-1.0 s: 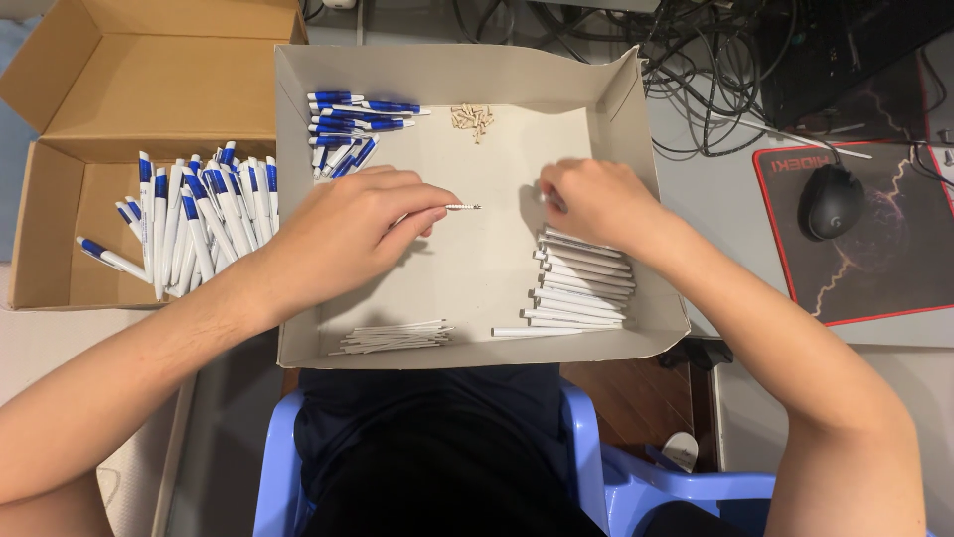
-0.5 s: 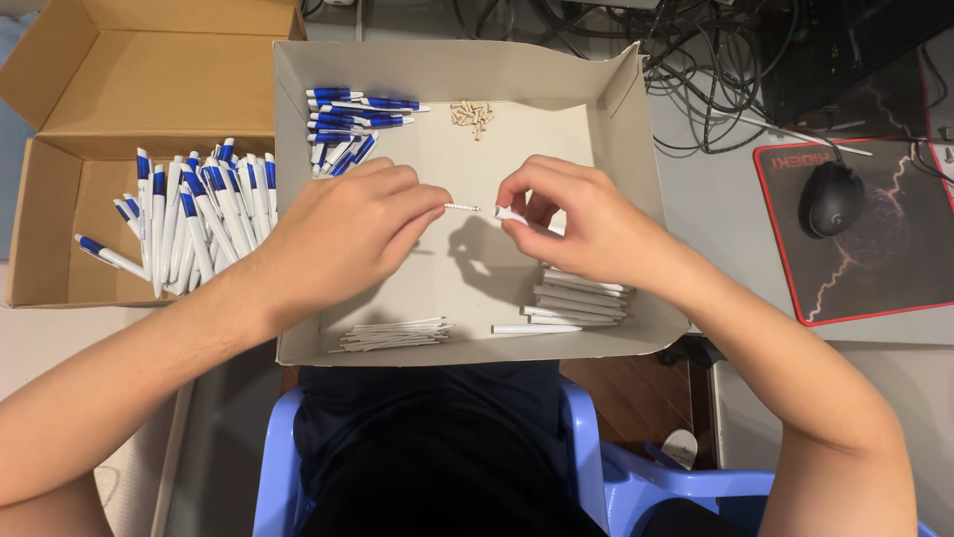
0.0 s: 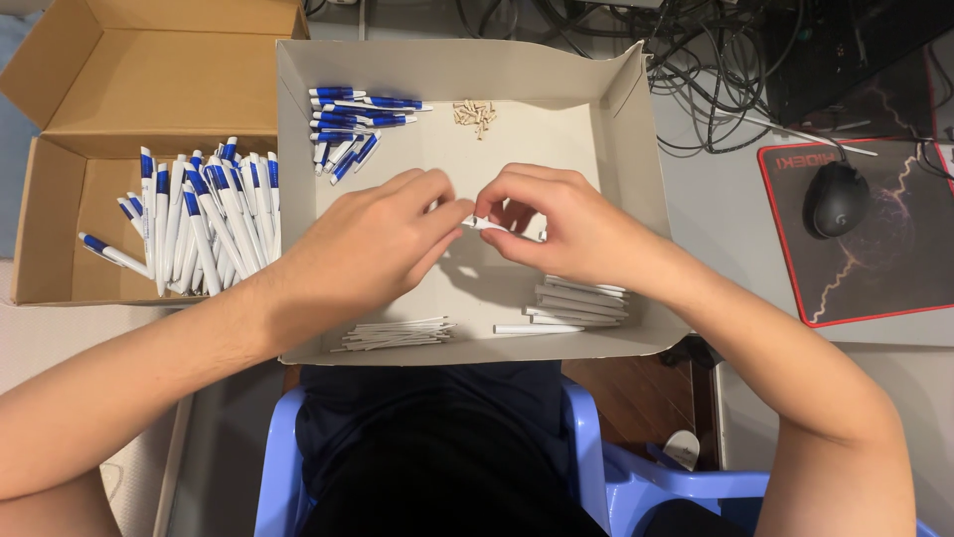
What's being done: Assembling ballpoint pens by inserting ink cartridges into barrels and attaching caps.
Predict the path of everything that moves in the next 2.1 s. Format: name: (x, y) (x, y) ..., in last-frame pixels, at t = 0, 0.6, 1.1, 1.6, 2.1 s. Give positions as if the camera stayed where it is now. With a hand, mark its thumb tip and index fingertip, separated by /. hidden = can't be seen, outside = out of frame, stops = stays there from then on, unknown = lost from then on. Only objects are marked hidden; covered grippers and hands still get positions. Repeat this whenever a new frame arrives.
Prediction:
white pen barrel: (501, 230) (471, 227) (469, 243) stops
blue and white pen cap: (365, 151) hidden hidden (382, 153) (423, 152)
left hand: (453, 237)/(458, 217) (405, 132)/(410, 113) (365, 148)/(349, 143) (374, 159)/(364, 152) (405, 161)/(412, 148)

